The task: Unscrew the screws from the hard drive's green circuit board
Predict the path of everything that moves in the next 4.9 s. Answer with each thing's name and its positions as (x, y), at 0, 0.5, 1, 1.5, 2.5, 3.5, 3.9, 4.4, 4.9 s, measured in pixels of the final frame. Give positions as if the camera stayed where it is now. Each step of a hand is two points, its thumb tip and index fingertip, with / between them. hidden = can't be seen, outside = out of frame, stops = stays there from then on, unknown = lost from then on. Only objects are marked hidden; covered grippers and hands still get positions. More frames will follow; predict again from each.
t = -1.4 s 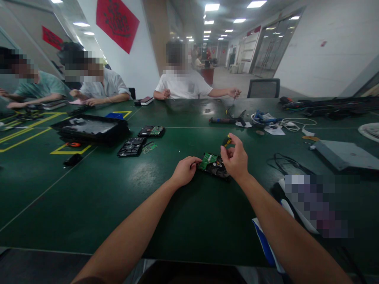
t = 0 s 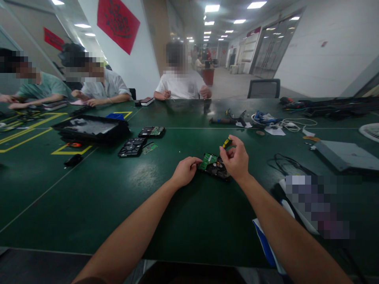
right hand: (222, 149)/(230, 135) (223, 148)/(231, 134) (223, 148)/(230, 134) (224, 148)/(230, 134) (221, 149)/(229, 133) (235, 136)/(230, 137) (234, 137)/(225, 140) (227, 142)/(225, 142) (234, 137)/(225, 139)

